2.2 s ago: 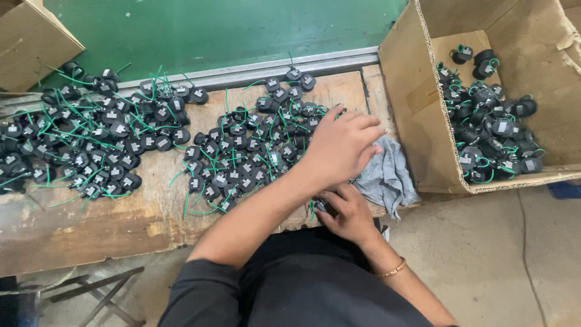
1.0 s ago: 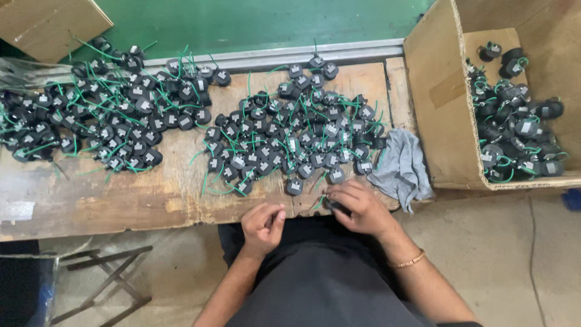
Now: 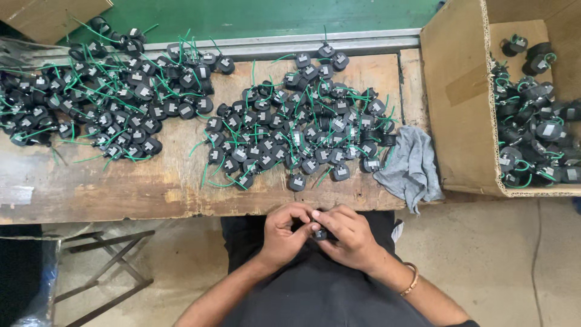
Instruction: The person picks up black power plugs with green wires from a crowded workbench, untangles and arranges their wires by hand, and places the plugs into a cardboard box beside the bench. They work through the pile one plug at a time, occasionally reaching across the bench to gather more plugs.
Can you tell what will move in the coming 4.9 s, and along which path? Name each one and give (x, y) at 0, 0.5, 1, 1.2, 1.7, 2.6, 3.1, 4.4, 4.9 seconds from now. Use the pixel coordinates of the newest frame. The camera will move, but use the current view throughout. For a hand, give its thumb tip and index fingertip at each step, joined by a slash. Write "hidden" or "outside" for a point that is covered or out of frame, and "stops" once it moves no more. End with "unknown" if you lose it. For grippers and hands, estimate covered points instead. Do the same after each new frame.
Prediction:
black plug with green wire: (297, 183) (296, 181) (328, 222) (326, 224) (329, 223) hidden hidden hidden hidden
black plug with green wire: (251, 166) (251, 166) (251, 166) (251, 166) (251, 168) (316, 218) (312, 222) (334, 233) (333, 234)
black plug with green wire: (267, 162) (267, 162) (267, 162) (267, 162) (271, 166) (287, 198) (287, 198) (318, 229) (316, 224)
left hand: (319, 226)/(311, 223) (293, 180)/(296, 168) (316, 221)/(321, 211) (322, 221)/(310, 214) (276, 182)/(274, 174) (309, 212)/(310, 211) (314, 230)/(300, 222) (324, 215)/(319, 204) (321, 216)/(303, 215)
right hand: (315, 233)/(316, 210) (322, 228)/(322, 222) (313, 232)/(313, 208) (311, 237)/(318, 215) (321, 232)/(316, 208) (307, 234)/(308, 200) (311, 238)/(314, 213) (312, 241)/(309, 217) (312, 231)/(314, 213)

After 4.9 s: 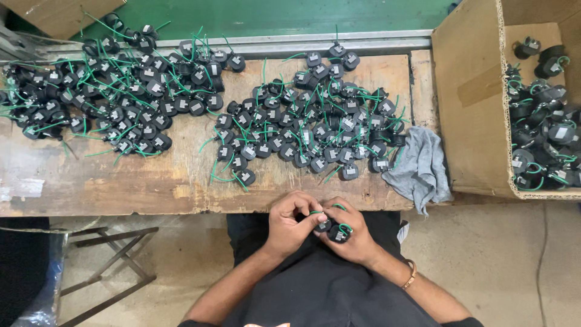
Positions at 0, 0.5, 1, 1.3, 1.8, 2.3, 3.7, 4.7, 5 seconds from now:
black plug with green wire: (340, 233) (551, 188) hidden hidden hidden hidden hidden hidden hidden
black plug with green wire: (322, 223) (551, 188) hidden hidden hidden hidden hidden hidden hidden
black plug with green wire: (246, 177) (246, 177) (265, 184) (266, 192) (316, 230) (318, 226) (330, 237) (571, 176) hidden
black plug with green wire: (238, 163) (238, 163) (238, 163) (238, 163) (238, 163) (238, 163) (318, 235) (570, 176) hidden
black plug with green wire: (248, 152) (248, 152) (248, 152) (248, 152) (248, 152) (248, 152) (248, 152) (248, 152) (258, 168)
left hand: (327, 216)/(309, 214) (249, 195)/(240, 188) (272, 190)/(256, 181) (266, 183)/(255, 168) (311, 218)/(316, 213) (319, 221)/(307, 217) (314, 222)/(319, 220) (263, 177)/(242, 153) (268, 177)/(251, 168)
right hand: (317, 231)/(320, 213) (517, 161)/(572, 161) (413, 194)/(422, 192) (319, 242)/(316, 233) (309, 244)/(305, 219) (311, 236)/(313, 219) (318, 247)/(312, 226) (540, 164)/(574, 152) (494, 168)/(503, 165)

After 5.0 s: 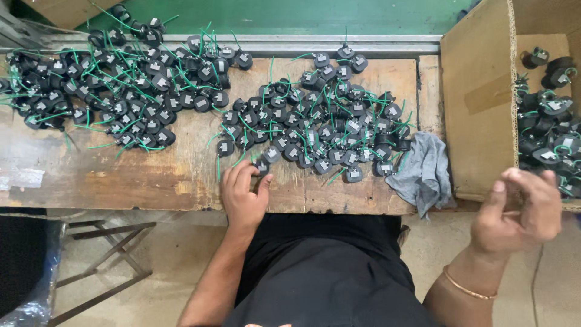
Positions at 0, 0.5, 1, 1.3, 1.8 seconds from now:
black plug with green wire: (261, 167) (296, 222) (321, 227) (319, 233) (333, 223)
black plug with green wire: (271, 154) (271, 154) (271, 154) (271, 154) (291, 183)
left hand: (269, 176)/(253, 167) (294, 216)/(297, 212) (317, 231)/(311, 223) (300, 217)/(289, 206) (286, 196)/(286, 191)
right hand: (497, 176)/(506, 173) (316, 242)/(314, 211) (320, 233)/(319, 219) (312, 240)/(314, 225) (319, 231)/(317, 207)

